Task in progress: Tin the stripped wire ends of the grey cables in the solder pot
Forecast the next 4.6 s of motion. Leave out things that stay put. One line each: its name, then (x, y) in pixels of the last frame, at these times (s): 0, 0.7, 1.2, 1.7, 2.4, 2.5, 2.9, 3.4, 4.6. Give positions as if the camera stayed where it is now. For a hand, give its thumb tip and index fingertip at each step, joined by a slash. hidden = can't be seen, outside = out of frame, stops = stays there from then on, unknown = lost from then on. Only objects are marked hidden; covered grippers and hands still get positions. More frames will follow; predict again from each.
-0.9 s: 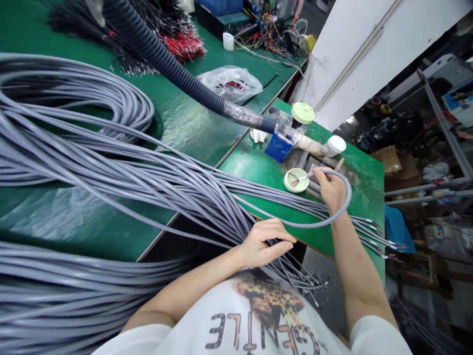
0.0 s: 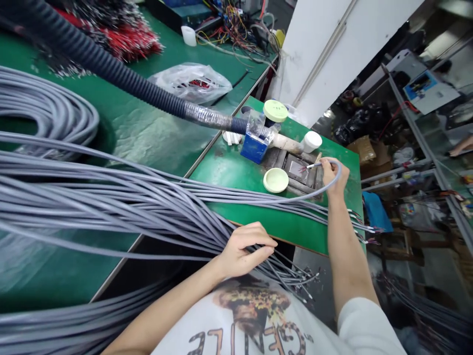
grey cable with stripped wire ends: (325, 188) (329, 191) (287, 242) (285, 257) (281, 267) (287, 270) (309, 281) hidden hidden
grey cable with stripped wire ends: hidden hidden hidden hidden hidden hidden (325, 225) (314, 242) (293, 257)
left hand: (273, 250)/(280, 248) (266, 247)/(273, 244) (279, 232)/(285, 227) (279, 244)/(284, 239) (282, 246)/(275, 253) (293, 249)/(285, 258) (299, 226)/(301, 218) (305, 242)/(301, 240) (287, 248)/(285, 246)
right hand: (324, 160)/(320, 160) (325, 161)/(320, 161) (296, 263)/(286, 262) (297, 276)/(283, 274) (290, 285)/(278, 280) (294, 286)/(283, 283) (320, 300)/(314, 282) (328, 250)/(315, 241) (292, 263)/(287, 267)

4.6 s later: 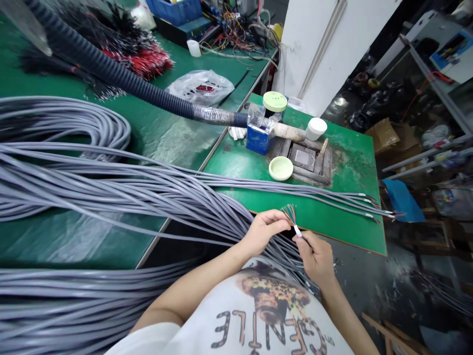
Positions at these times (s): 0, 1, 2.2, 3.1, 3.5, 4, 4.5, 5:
grey cable with stripped wire ends: (299, 235) (289, 245) (299, 222) (303, 238) (316, 223) (315, 221) (324, 212) (324, 211)
left hand: (290, 225)/(289, 224) (284, 230)/(281, 227) (290, 215)/(289, 218) (270, 198)/(273, 205) (276, 204)/(279, 205) stops
right hand: (298, 240)/(294, 245) (290, 248)/(285, 249) (296, 217)/(297, 223) (302, 200)/(305, 207) (284, 165)/(289, 170) (277, 167)/(282, 171) (308, 152)/(313, 158) (310, 156)/(313, 160)

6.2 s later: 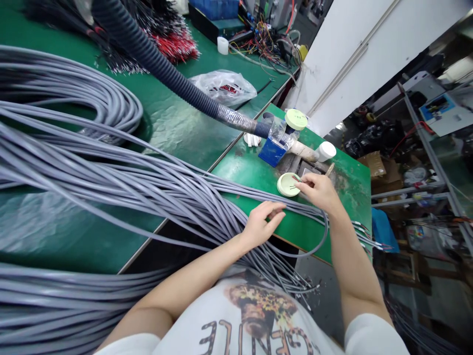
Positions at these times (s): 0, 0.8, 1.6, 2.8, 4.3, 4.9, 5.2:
grey cable with stripped wire ends: (324, 238) (327, 252) (319, 243) (324, 235) (312, 230) (308, 266) (300, 262)
left hand: (285, 214)/(287, 207) (306, 206)/(298, 206) (269, 205)/(270, 202) (269, 206)/(269, 204) (312, 228)/(321, 227) (312, 252)/(316, 252) (304, 246)/(309, 250)
right hand: (295, 184)/(301, 191) (304, 201)/(307, 207) (290, 184)/(294, 190) (314, 177)/(317, 181) (313, 235)/(307, 244) (314, 227)/(314, 233) (325, 222)/(322, 222)

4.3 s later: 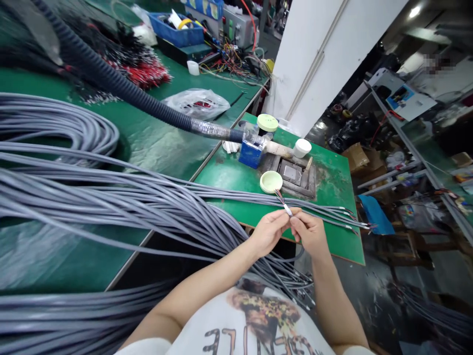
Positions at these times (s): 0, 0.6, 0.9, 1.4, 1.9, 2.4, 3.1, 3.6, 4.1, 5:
grey cable with stripped wire ends: (290, 214) (289, 246) (283, 245) (279, 236) (320, 235) (315, 219) (315, 217) (317, 204) (316, 204) (285, 241)
left hand: (288, 211)/(298, 210) (292, 233)/(297, 234) (284, 230)/(291, 233) (272, 216)/(277, 216) (267, 209)/(271, 203) (256, 213)/(257, 206) (255, 212)/(259, 207) (255, 212)/(258, 207) (255, 212)/(259, 207) (285, 238)/(293, 240)
right hand: (291, 218)/(288, 228) (289, 209)/(290, 215) (299, 204)/(297, 205) (290, 208)/(286, 207) (294, 194)/(288, 183) (287, 170)/(283, 169) (290, 167)/(285, 168) (310, 156)/(306, 159) (307, 159)/(304, 162) (289, 249)/(286, 247)

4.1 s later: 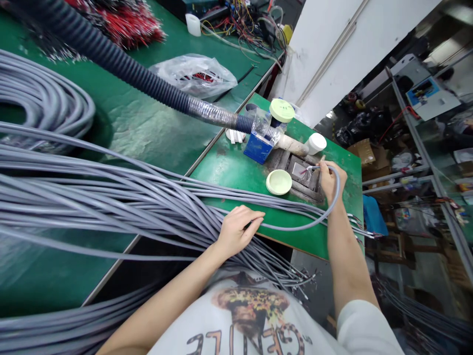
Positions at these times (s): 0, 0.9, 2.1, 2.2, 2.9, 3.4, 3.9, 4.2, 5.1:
grey cable with stripped wire ends: (327, 214) (294, 262) (307, 277) (330, 278) hidden hidden hidden hidden hidden
grey cable with stripped wire ends: hidden hidden hidden hidden (326, 270) (291, 256) (290, 261) (304, 257) (302, 254)
left hand: (260, 221)/(265, 216) (297, 264)/(304, 263) (311, 279)/(322, 259) (316, 268)/(326, 243) (303, 268)/(298, 264) (279, 231)/(278, 229) (286, 241)/(281, 237) (308, 246)/(298, 244) (305, 244)/(297, 238)
right hand: (324, 163)/(319, 164) (297, 270)/(294, 266) (307, 284)/(301, 284) (327, 290)/(324, 296) (360, 261)/(347, 249) (291, 267)/(283, 266) (292, 272)/(282, 270) (301, 258)/(297, 251) (299, 250)/(292, 250)

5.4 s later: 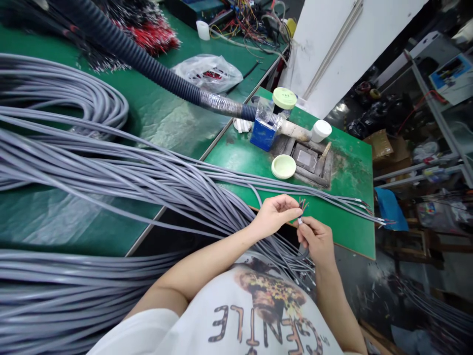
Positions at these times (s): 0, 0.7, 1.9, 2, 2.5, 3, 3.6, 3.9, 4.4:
grey cable with stripped wire ends: (302, 226) (302, 209) (301, 213) (301, 212) (310, 206) (310, 205) (302, 209) (302, 208) (309, 207)
left hand: (305, 212)/(296, 211) (298, 211)/(294, 213) (280, 200)/(282, 196) stops
right hand: (300, 225)/(295, 225) (303, 212)/(299, 210) (286, 164)/(288, 168) (287, 163)/(288, 167) (316, 157)/(317, 160) (315, 157)/(317, 161) (288, 163)/(289, 167) (292, 162)/(293, 165) (315, 156)/(317, 159)

